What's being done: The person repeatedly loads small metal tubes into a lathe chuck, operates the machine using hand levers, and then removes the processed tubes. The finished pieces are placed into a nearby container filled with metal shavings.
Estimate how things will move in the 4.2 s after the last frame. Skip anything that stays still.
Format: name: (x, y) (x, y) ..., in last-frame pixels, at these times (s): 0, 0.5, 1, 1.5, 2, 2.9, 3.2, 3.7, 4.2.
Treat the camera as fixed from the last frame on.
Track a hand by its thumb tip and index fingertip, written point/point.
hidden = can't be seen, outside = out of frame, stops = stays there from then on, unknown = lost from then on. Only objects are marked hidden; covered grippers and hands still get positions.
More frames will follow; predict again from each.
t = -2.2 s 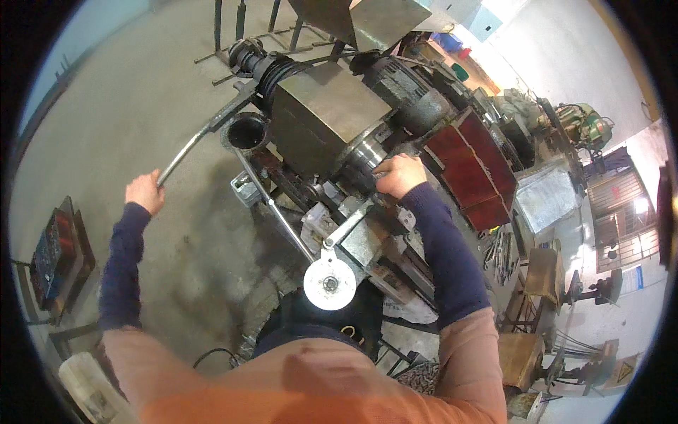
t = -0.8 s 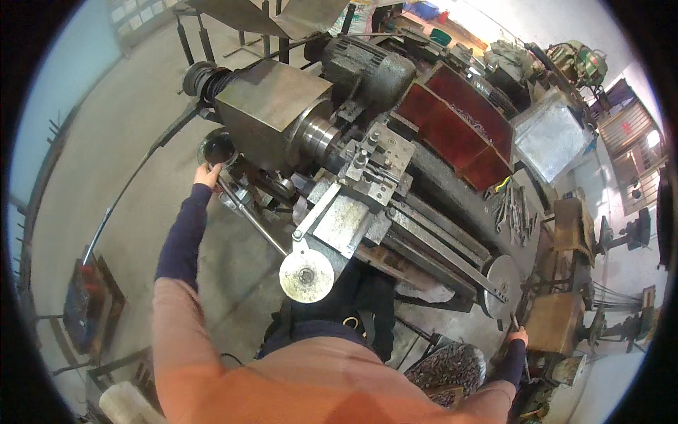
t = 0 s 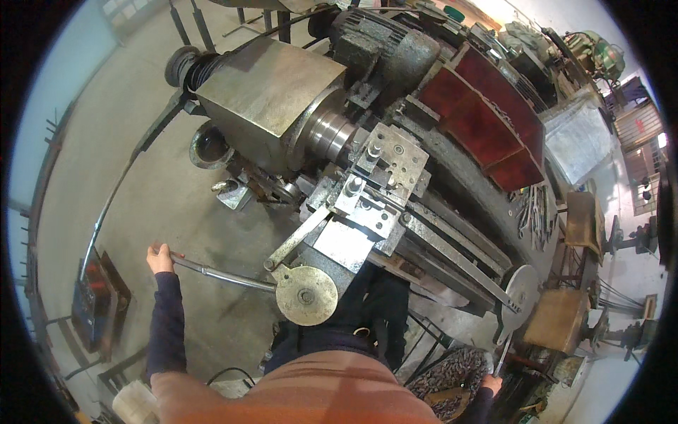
long curved steel clamping lever: (127, 170) (127, 170) (127, 170) (127, 170) (127, 170) (152, 193) stops
steel feed lever with brass-colored disc: (233, 278) (234, 275) (231, 272) (246, 264) stops
steel feed lever with large grey disc: (510, 337) (510, 335) (523, 323) (528, 318) stops
small metal tube: hidden hidden hidden hidden hidden (348, 148) (383, 294) (396, 321) (400, 319)
left hand: (163, 244)/(161, 243) (164, 235)/(163, 234) (164, 234)/(162, 235) (224, 189)/(220, 182) (230, 193)/(226, 183) (150, 236)/(141, 242) (254, 271)/(258, 251) (387, 324)/(398, 314) (383, 319)/(393, 309)
right hand: (489, 375)/(493, 379) (487, 373)/(493, 373) (523, 339)/(529, 340) (503, 348)/(519, 341) (537, 284)/(543, 265) (362, 153)/(360, 143) (396, 336)/(381, 296) (399, 356)/(388, 326) (405, 358)/(396, 324)

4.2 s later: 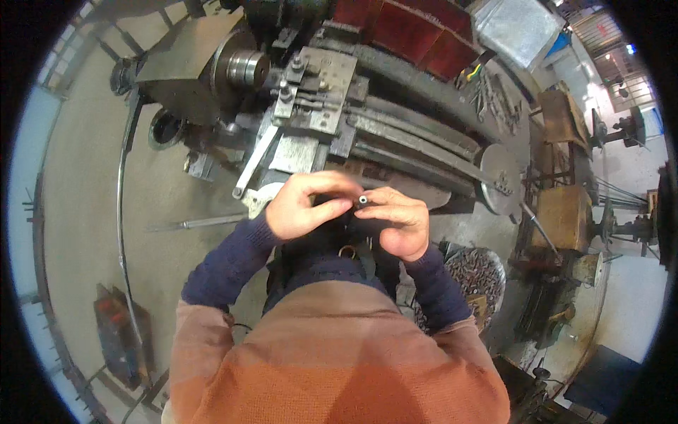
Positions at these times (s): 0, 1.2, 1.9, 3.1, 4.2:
left hand: (344, 204)/(354, 193) (212, 194)/(216, 192) (215, 190)/(217, 191) (215, 192)/(216, 192) (363, 215)/(377, 201)
right hand: (381, 239)/(363, 210) (476, 317)/(477, 312) (457, 320)/(463, 308) (451, 314)/(460, 304) (450, 252)/(409, 223)

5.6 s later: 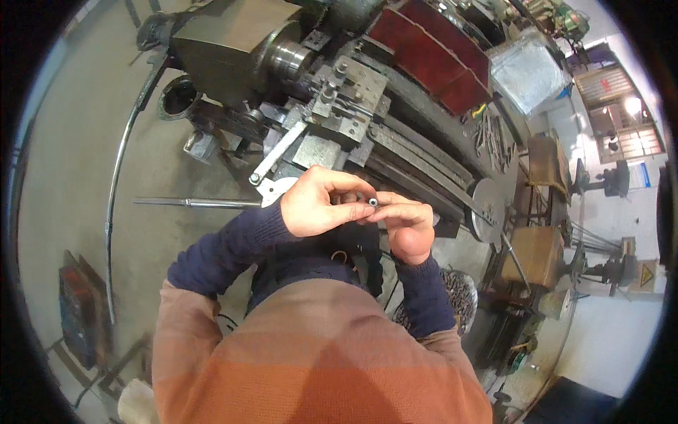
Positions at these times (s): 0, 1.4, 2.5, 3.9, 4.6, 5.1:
long curved steel clamping lever: (121, 151) (110, 152) (96, 156) stops
steel feed lever with brass-colored disc: (214, 204) (214, 204) (214, 204) (212, 220) (228, 180) (229, 177)
steel feed lever with large grey disc: (504, 237) hidden (505, 239) (485, 255) (491, 254) (481, 255)
small metal tube: (373, 201) (313, 77) hidden hidden hidden hidden
left hand: (368, 209)/(372, 199) (97, 199)/(93, 195) (179, 149)/(178, 141) (132, 208)/(134, 203) (168, 143)/(169, 145) (176, 132)/(174, 130)
right hand: (391, 232)/(372, 215) (321, 79)/(314, 75) (502, 242)/(506, 231) (474, 286)/(477, 288) (488, 274)/(494, 276) (470, 284)/(476, 289)

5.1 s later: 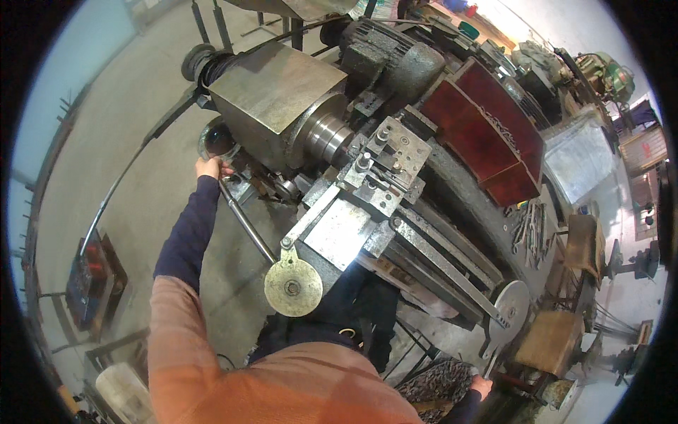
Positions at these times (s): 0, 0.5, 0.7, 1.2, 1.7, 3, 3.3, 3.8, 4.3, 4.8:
long curved steel clamping lever: (131, 163) (131, 163) (131, 163) (131, 163) (131, 163) (131, 163) (131, 163) (131, 163) (149, 181) (144, 182)
steel feed lever with brass-colored disc: (247, 225) (250, 227) (246, 223) (225, 226) stops
steel feed lever with large grey disc: (497, 350) (520, 342) (519, 349) stops
small metal tube: hidden hidden hidden hidden hidden (305, 158) (309, 180) (311, 188) (345, 147) (348, 155)
left hand: (219, 160)/(218, 156) (221, 158)/(221, 160) (214, 159)/(213, 160) (244, 186)/(237, 182) (198, 166)/(196, 158) (198, 173)/(205, 170) (300, 171)/(319, 193) (310, 187)/(310, 198) (146, 184)/(142, 171) (131, 202)/(129, 194)
right hand: (479, 377)/(484, 382) (522, 355)/(527, 356) (504, 358)/(519, 354) (483, 353)/(491, 345) (397, 181)/(393, 147) (329, 194)/(314, 166) (322, 227)/(302, 190) (318, 222)/(307, 205) (352, 158)/(352, 152) (356, 164)/(350, 152)

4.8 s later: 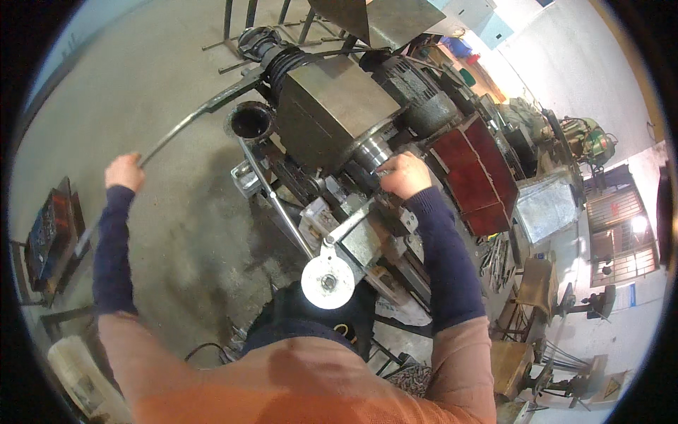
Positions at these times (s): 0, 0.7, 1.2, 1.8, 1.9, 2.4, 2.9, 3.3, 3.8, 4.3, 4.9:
long curved steel clamping lever: (159, 146) (160, 117) (160, 117) (160, 117) (160, 117) (160, 117) (160, 117) (160, 117) (160, 117) (163, 141) (196, 139)
steel feed lever with brass-colored disc: (286, 217) (286, 217) (286, 217) (290, 222) (300, 221) (347, 227) (334, 222) (327, 227) stops
steel feed lever with large grey disc: (485, 351) (485, 351) (483, 345) (464, 359) (462, 362) (461, 360) (480, 357) stops
lathe carriage with steel tool block: (388, 212) (388, 212) (388, 212) (407, 192) stops
small metal tube: (380, 173) hidden hidden hidden hidden hidden hidden hidden hidden hidden (381, 238)
left hand: (134, 165)/(133, 156) (227, 167)/(225, 158) (224, 167)/(222, 159) (239, 155)/(237, 153) (241, 155)/(238, 153) (241, 153)/(242, 155) (231, 150)/(227, 150) (238, 173)/(232, 168) (234, 171)/(231, 164) (143, 150)/(136, 161) (352, 225)/(346, 227)
right hand: (388, 182)/(382, 170) (445, 252)/(450, 228) (478, 350)/(486, 342) (452, 381)/(456, 384) (448, 383)/(452, 387) (447, 380)/(451, 386) (467, 366)/(483, 363) (446, 368)/(453, 363) (468, 253)/(474, 233) (384, 175)/(382, 168) (386, 271)/(385, 250)

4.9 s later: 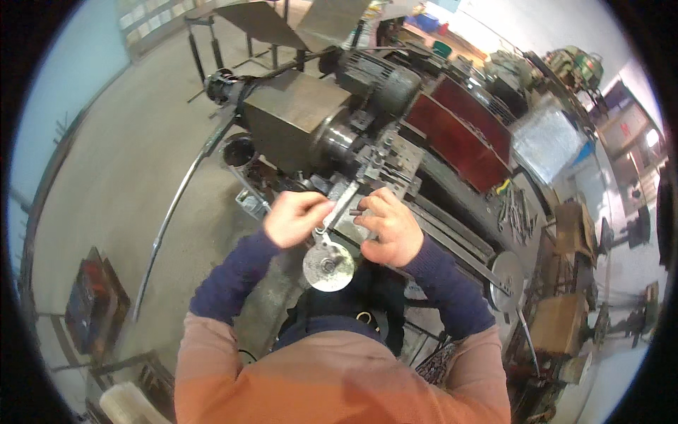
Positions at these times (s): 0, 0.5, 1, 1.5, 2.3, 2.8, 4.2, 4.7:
small metal tube: (356, 212) (382, 239) (400, 236) hidden hidden hidden hidden hidden
small metal tube: hidden hidden hidden hidden hidden hidden (471, 331) (420, 296)
left hand: (327, 208)/(325, 212) (375, 235)/(379, 248) (381, 235)/(383, 249) (306, 206)/(309, 207) (281, 187)/(283, 185) (279, 187)/(280, 187) (341, 229)/(344, 221) (416, 301)/(423, 293)
right hand: (370, 242)/(363, 222) (391, 274)/(384, 248) (407, 266)/(401, 239) (480, 203)/(489, 178) (448, 394)/(451, 390) (447, 393)/(448, 391) (477, 363)/(470, 343) (456, 327)/(421, 304)

